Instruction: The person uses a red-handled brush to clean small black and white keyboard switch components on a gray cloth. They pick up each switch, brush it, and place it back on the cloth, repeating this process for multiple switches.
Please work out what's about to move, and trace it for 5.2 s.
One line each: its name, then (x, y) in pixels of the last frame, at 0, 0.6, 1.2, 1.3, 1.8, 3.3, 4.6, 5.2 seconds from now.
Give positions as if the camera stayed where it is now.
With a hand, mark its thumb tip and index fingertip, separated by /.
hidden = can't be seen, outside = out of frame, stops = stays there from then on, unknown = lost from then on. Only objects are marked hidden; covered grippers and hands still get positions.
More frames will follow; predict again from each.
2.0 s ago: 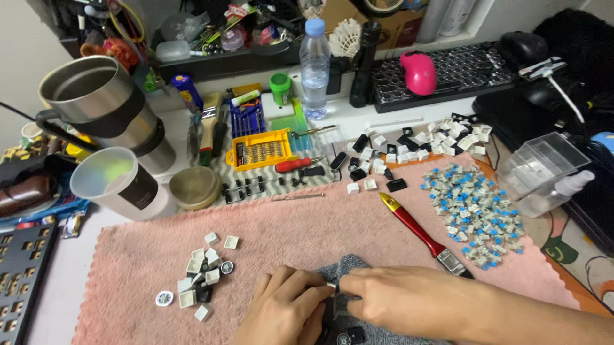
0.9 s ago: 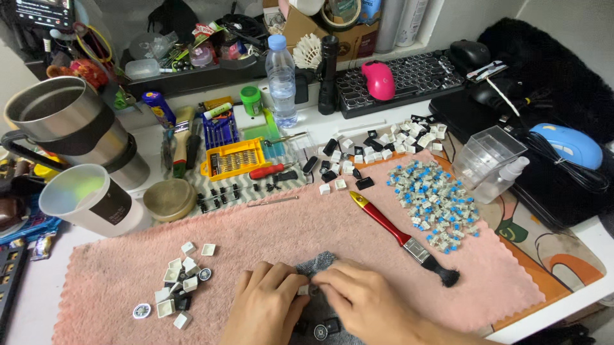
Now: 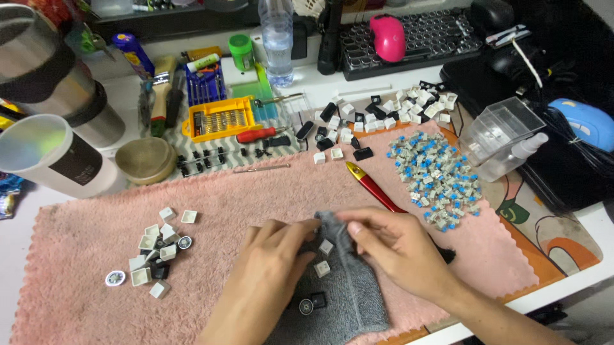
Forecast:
gray cloth: (336, 290) (315, 292) (321, 296) (324, 293) (334, 291) (329, 275) (296, 289) (307, 287)
white square keycap: (322, 268) (267, 266) (266, 264) (266, 263) (266, 261) hidden hidden hidden
white square keycap: (326, 247) (326, 247) (303, 262) (305, 261) (329, 245) (291, 254) hidden hidden
left hand: (315, 260)/(318, 230) (271, 275)/(273, 262) (321, 276)/(308, 249) (313, 269)/(309, 248) (328, 254)/(337, 229) (293, 263)/(299, 240) (246, 295)/(245, 280) (288, 281)/(291, 264)
right hand: (350, 231)/(334, 219) (314, 261)/(317, 257) (323, 240)/(310, 236) (329, 240)/(314, 239) (354, 228)/(330, 219) (365, 215)/(362, 207) (321, 252)/(307, 246) (316, 245)/(310, 248)

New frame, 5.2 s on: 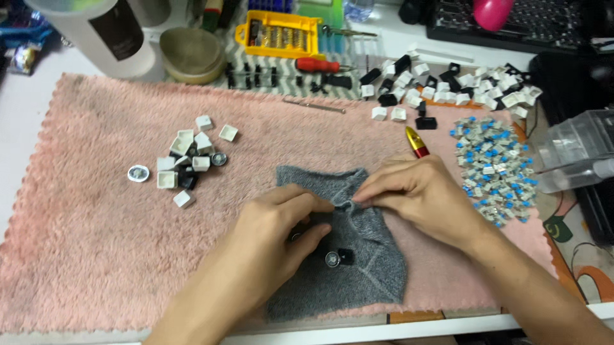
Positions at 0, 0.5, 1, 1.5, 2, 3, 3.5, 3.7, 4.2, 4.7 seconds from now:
red-handled brush: (422, 153) (422, 153) (457, 191) (521, 203) (451, 256) (515, 212) outside outside (610, 320) outside
gray cloth: (343, 241) (356, 228) stops
white square keycap: hidden (356, 195) (374, 123) stops
black square keycap: (346, 257) (346, 257) (346, 257) (346, 257) (343, 257) (351, 260) (385, 267) (395, 281) (388, 269) (365, 236)
left hand: (326, 229)/(332, 213) (361, 201)/(372, 187) (373, 153)/(369, 138) (353, 278)/(347, 249) (344, 269)/(339, 251) (352, 271)/(352, 257) (392, 282)/(391, 262) (398, 304)/(398, 278) (398, 292)/(397, 256) (379, 254)/(372, 228)
right hand: (359, 202)/(352, 203) (455, 190)/(442, 175) (449, 217)/(451, 190) (468, 230)/(465, 197) (393, 264)/(384, 250) (445, 226)/(429, 220) (495, 289)/(473, 259) (506, 283)/(481, 265) (473, 299)/(452, 266) (475, 281)/(462, 263)

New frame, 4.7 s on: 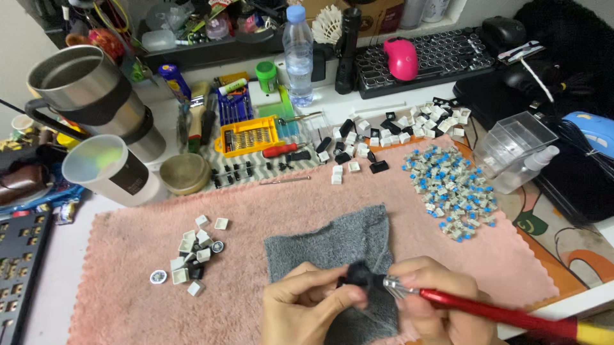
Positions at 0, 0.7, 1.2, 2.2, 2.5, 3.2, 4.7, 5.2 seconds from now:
red-handled brush: (485, 310) (422, 332) (438, 337) (488, 233) (462, 278) (476, 309) (473, 291) (458, 316)
black square keycap: (347, 280) (335, 263) (339, 263) (348, 272) stops
round silver-rimmed keycap: hidden hidden hidden (321, 304) (325, 292) (351, 288) (340, 289) (343, 287)
left hand: (362, 293)/(350, 271) (329, 278)/(331, 258) (337, 278)/(338, 258) (332, 320)/(324, 294) (337, 307)/(330, 290) (352, 297)/(358, 276) (344, 300)/(337, 251) (347, 300)/(342, 260)
right hand: (416, 297)/(410, 284) (381, 319)/(373, 290) (387, 314)/(372, 291) (472, 242)/(425, 244) (419, 278)/(402, 263) (421, 301)/(407, 282) (420, 292)/(402, 278) (403, 308)/(391, 286)

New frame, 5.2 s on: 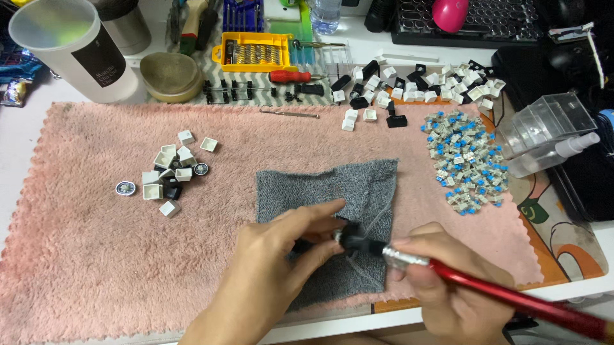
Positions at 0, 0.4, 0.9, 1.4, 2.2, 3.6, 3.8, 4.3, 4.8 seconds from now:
red-handled brush: (475, 285) (446, 302) (432, 309) (465, 262) (472, 260) (496, 270) (491, 277) (492, 282) (508, 262)
black square keycap: hidden hidden hidden hidden (299, 233) (353, 244) (352, 245) (349, 232) (326, 221)
round silver-rimmed keycap: (340, 235) (340, 227) (322, 227) (325, 220) (329, 211) stops
left hand: (341, 249)/(345, 205) (334, 238)/(338, 216) (343, 248)/(331, 241) (335, 221)/(346, 191) (305, 245)/(306, 231) (351, 253)/(361, 216) (349, 249)/(365, 228) (349, 247)/(357, 220) (317, 229)/(333, 213)
right hand: (412, 267)/(397, 242) (396, 281)/(395, 249) (384, 282)/(388, 258) (416, 234)/(415, 217) (413, 236)/(407, 219) (435, 255)/(413, 244) (429, 259)/(410, 244) (429, 260)/(411, 241) (437, 241)/(419, 225)

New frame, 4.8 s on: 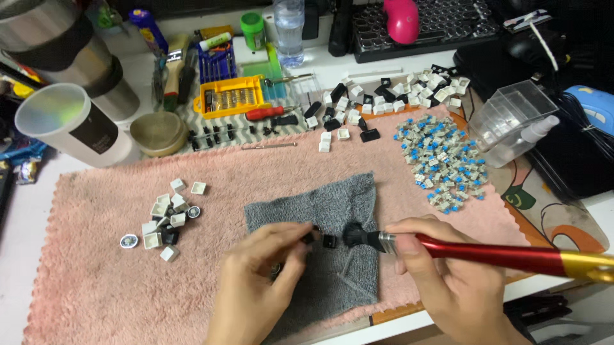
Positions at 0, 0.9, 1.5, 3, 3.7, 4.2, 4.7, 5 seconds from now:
red-handled brush: (475, 252) (467, 259) (456, 277) (507, 204) (396, 200) (415, 214) stops
gray cloth: (317, 259) (317, 259) (317, 259) (317, 259) (317, 259) (328, 250) (335, 249) (337, 250)
round silver-rimmed keycap: (276, 268) (274, 267) (267, 258) (316, 259) (327, 212) hidden hidden hidden
left hand: (302, 248)/(315, 231) (268, 280)/(270, 265) (259, 264)/(260, 265) (308, 260)/(312, 259) (322, 218)/(321, 212) (335, 193)/(331, 190) (337, 200)/(331, 195) (339, 201)/(334, 195)
right hand: (408, 242)/(393, 229) (383, 248)/(376, 235) (368, 258)/(363, 244) (442, 211)/(419, 232) (379, 197)/(383, 170) (353, 195)/(344, 190) (347, 205)/(344, 190) (351, 197)/(351, 185)

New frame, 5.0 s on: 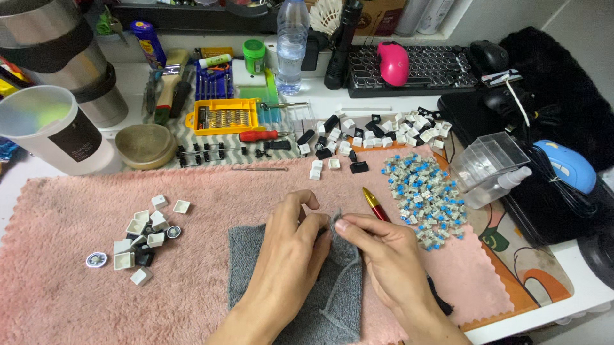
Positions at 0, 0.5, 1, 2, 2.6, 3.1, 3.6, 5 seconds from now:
gray cloth: (324, 286) (318, 288) (309, 284) (301, 304) (311, 319) (305, 335) outside outside
left hand: (330, 234)/(325, 227) (324, 219)/(323, 213) (302, 194)/(305, 184) (305, 275)/(300, 254) (292, 272)/(293, 264) (284, 278)/(288, 274) (279, 276)/(280, 271) (288, 304)/(280, 275)
right hand: (339, 229)/(340, 217) (347, 222)/(348, 211) (350, 223)/(352, 213) (312, 269)/(309, 265) (314, 260)/(315, 253) (319, 274)/(308, 268) (331, 262)/(320, 262) (292, 260)/(286, 253)

